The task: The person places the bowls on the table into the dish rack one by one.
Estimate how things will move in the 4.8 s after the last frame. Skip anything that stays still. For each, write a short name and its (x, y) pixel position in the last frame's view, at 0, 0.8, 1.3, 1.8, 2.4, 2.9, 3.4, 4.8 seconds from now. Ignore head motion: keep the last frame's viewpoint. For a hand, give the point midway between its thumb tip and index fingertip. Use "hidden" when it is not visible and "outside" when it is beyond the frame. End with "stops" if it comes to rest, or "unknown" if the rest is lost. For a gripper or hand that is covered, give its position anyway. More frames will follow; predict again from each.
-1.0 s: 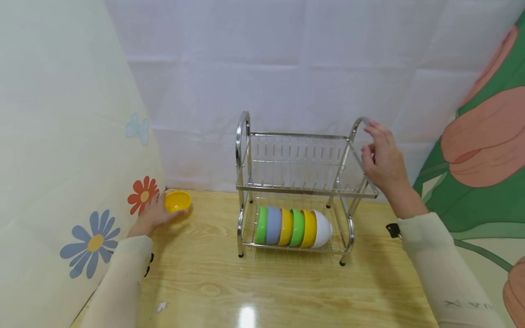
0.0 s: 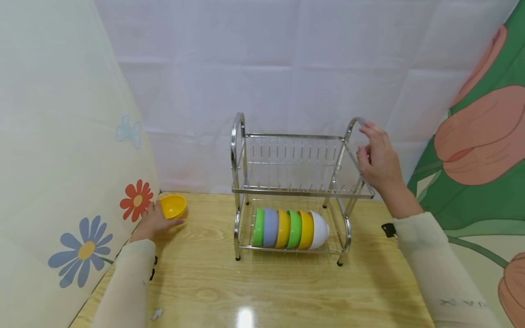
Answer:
yellow plastic bowl: (172, 207) (172, 205) (174, 206) (175, 204) (175, 203) (177, 201) (177, 198) (184, 201)
left hand: (170, 213) (169, 210) (171, 210) (173, 208) (171, 206) (175, 203) (174, 200) (181, 202)

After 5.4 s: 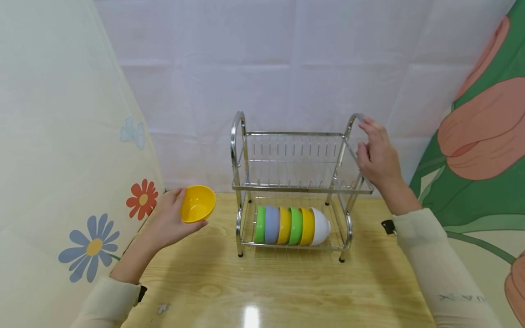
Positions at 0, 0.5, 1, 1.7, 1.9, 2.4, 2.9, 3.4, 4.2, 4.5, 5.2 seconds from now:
yellow plastic bowl: (198, 204) (209, 208) (218, 213) (233, 220) (237, 222) (250, 226) (262, 230) (269, 234) (280, 237) (285, 238) (291, 238)
left hand: (196, 206) (207, 210) (217, 215) (232, 222) (236, 224) (251, 228) (262, 233) (270, 238) (282, 240) (285, 241) (293, 241)
right hand: (367, 131) (366, 131) (366, 131) (366, 132) (366, 132) (369, 143) (370, 187) (339, 220) (304, 230) (297, 232) (301, 227)

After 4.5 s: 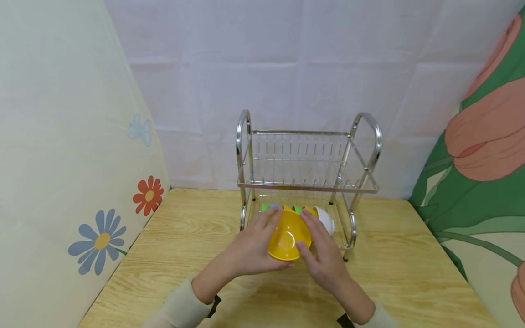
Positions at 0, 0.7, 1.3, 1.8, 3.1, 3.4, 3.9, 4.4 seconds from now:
yellow plastic bowl: (289, 235) (295, 235) (301, 237) (303, 237) (327, 235) (336, 230) (345, 224) (344, 222)
left hand: (290, 238) (297, 238) (301, 239) (300, 240) (256, 230) (242, 218) (225, 185) (228, 159)
right hand: (301, 229) (305, 225) (309, 222) (313, 218) (333, 214) (342, 209) (350, 203) (346, 201)

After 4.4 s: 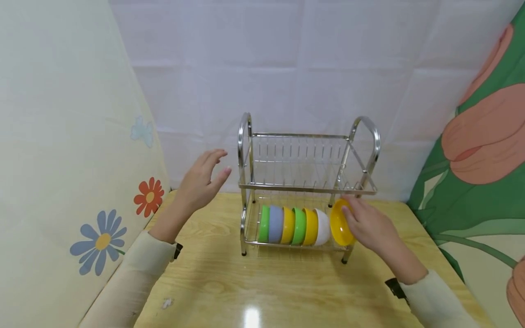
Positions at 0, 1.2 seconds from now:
left hand: (230, 161) (252, 124)
right hand: (345, 202) (336, 210)

